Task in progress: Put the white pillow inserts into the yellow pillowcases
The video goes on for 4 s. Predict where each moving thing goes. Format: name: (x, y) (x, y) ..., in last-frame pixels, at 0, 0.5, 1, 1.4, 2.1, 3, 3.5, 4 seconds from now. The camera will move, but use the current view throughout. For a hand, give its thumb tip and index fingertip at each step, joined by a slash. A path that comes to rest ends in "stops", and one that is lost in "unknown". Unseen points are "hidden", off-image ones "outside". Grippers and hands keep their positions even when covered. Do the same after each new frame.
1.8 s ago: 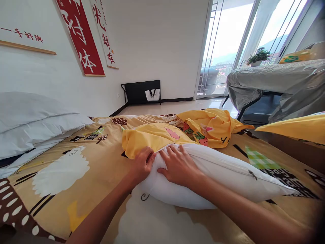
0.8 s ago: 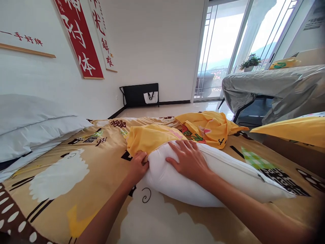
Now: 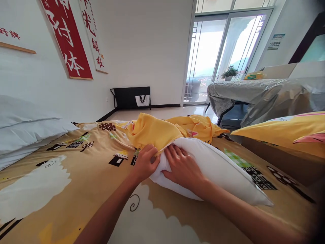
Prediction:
white pillow insert: (203, 169) (202, 168) (214, 165) (216, 163) (212, 174) (191, 174) (193, 176) (187, 187)
yellow rabbit-print pillowcase: (152, 131) (159, 128) (165, 120) (167, 122) (160, 134) (141, 148) (145, 150) (148, 149)
left hand: (155, 156)/(155, 159) (149, 150)/(152, 147) (163, 141)/(164, 144) (171, 146)/(173, 149) (162, 161)/(159, 167) (143, 169)/(143, 171) (151, 176)/(150, 181) (146, 181)/(147, 184)
right hand: (164, 168)/(166, 149) (174, 161)/(176, 140) (178, 166)/(172, 151) (179, 163)/(176, 149) (190, 170)/(195, 146) (153, 193)/(150, 172) (158, 198)/(150, 174) (188, 186)/(179, 161)

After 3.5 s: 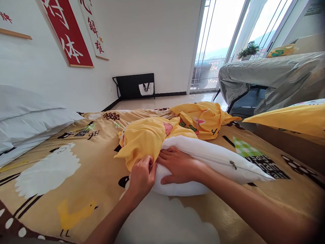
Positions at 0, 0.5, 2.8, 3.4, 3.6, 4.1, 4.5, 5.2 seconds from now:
white pillow insert: (198, 164) (191, 174) (187, 189) (158, 178) (160, 178) (159, 182) (149, 186) (118, 185)
yellow rabbit-print pillowcase: (147, 138) (150, 136) (145, 134) (144, 129) (146, 130) (144, 126) (142, 128) (127, 127)
left hand: (154, 163)/(153, 168) (149, 167)/(150, 171) (160, 149)/(160, 150) (151, 144)/(147, 147) (157, 145)/(148, 148) (160, 148)/(150, 151) (150, 148)/(138, 151) (117, 153)/(112, 158)
right hand: (160, 184)/(153, 161) (193, 173)/(183, 148) (242, 203)/(223, 179) (150, 148)/(158, 153) (155, 150)/(159, 153) (154, 150)/(159, 147) (175, 180)/(167, 161) (114, 174)/(119, 155)

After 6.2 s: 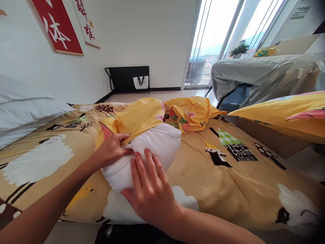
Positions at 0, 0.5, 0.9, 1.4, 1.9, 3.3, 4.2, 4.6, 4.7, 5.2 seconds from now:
white pillow insert: (142, 155) (147, 148) (157, 148) (154, 150) (136, 152) (105, 164) (137, 176) (109, 179) (107, 179) (92, 172)
yellow rabbit-print pillowcase: (135, 119) (133, 122) (134, 125) (135, 124) (125, 119) (72, 120) (117, 138) (123, 122) (122, 121) (91, 96)
left hand: (135, 150)/(134, 146) (122, 157)/(128, 146) (133, 153)/(138, 154) (140, 148)/(137, 149) (124, 141)/(119, 147) (80, 161)/(74, 167) (98, 194)/(102, 202) (92, 176)/(84, 172) (96, 170)/(82, 171) (51, 139)/(46, 162)
right hand: (123, 188)/(133, 160) (128, 163)/(134, 157) (137, 150)/(139, 149) (148, 165)/(146, 147) (145, 159)/(146, 136) (84, 161)/(87, 159) (148, 162)/(142, 136) (125, 150)/(122, 145) (122, 143)/(118, 142) (119, 80)/(122, 103)

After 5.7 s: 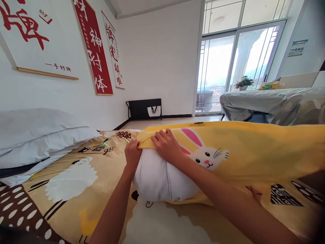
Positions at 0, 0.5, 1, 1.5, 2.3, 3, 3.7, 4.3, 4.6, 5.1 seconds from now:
white pillow insert: (162, 176) (154, 173) (167, 173) (169, 171) (179, 173) (222, 161) (194, 182) (181, 207) (205, 209) (205, 216)
yellow rabbit-print pillowcase: (218, 156) (208, 150) (205, 152) (196, 150) (186, 142) (198, 138) (183, 157) (173, 165) (172, 169) (175, 172)
left hand: (133, 146)/(134, 148) (126, 156)/(127, 155) (131, 156)/(129, 164) (134, 162)/(135, 162) (144, 156)/(144, 164) (182, 158)/(183, 165) (133, 165)/(134, 168) (133, 158)/(134, 152) (117, 168)/(113, 167) (122, 156)/(116, 156)
right hand: (158, 137)/(156, 141) (175, 148)/(168, 146) (148, 169)/(146, 160) (167, 160)/(165, 164) (198, 161)/(193, 166) (185, 174)/(181, 169) (161, 208)/(166, 212) (234, 136)/(231, 130) (255, 117)/(246, 105) (256, 126)/(248, 126)

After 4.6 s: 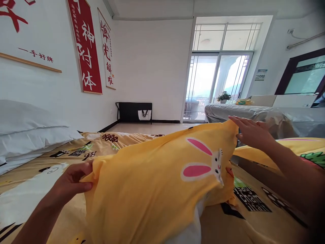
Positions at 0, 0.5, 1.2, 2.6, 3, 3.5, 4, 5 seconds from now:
white pillow insert: (193, 227) (193, 234) (145, 200) (153, 161) (151, 151) (144, 151) (146, 165) (160, 174)
yellow rabbit-print pillowcase: (160, 180) (163, 183) (174, 169) (175, 170) (169, 167) (177, 184) (177, 193) (173, 200)
left hand: (95, 181)/(90, 179) (103, 166)/(95, 166) (100, 147)/(95, 140) (121, 166)/(117, 157) (123, 168)/(124, 167) (113, 167)/(107, 171) (110, 193)/(111, 195) (96, 209)/(81, 225)
right hand: (237, 129)/(229, 117) (238, 137)/(230, 136) (237, 132)/(231, 132) (149, 174)/(145, 164) (175, 155)/(181, 160) (186, 151)/(194, 161) (171, 173)/(180, 179) (127, 194)/(117, 198)

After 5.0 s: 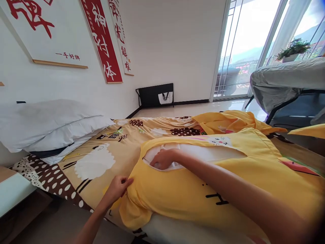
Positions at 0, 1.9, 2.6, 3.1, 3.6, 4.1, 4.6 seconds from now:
white pillow insert: (190, 155) (188, 150) (180, 161) (181, 163) (182, 166) (182, 169) (167, 169)
yellow rabbit-print pillowcase: (208, 180) (215, 184) (200, 138) (207, 146) (203, 156) (195, 142) (189, 146)
left hand: (135, 178)/(127, 187) (146, 148)/(144, 151) (142, 154)/(143, 155) (139, 147)/(131, 123) (133, 162)/(142, 142) (134, 129)/(130, 135) unknown
right hand: (159, 170)/(151, 172) (241, 148)/(242, 147) (253, 159)/(244, 155) outside outside (315, 123)/(307, 118) outside

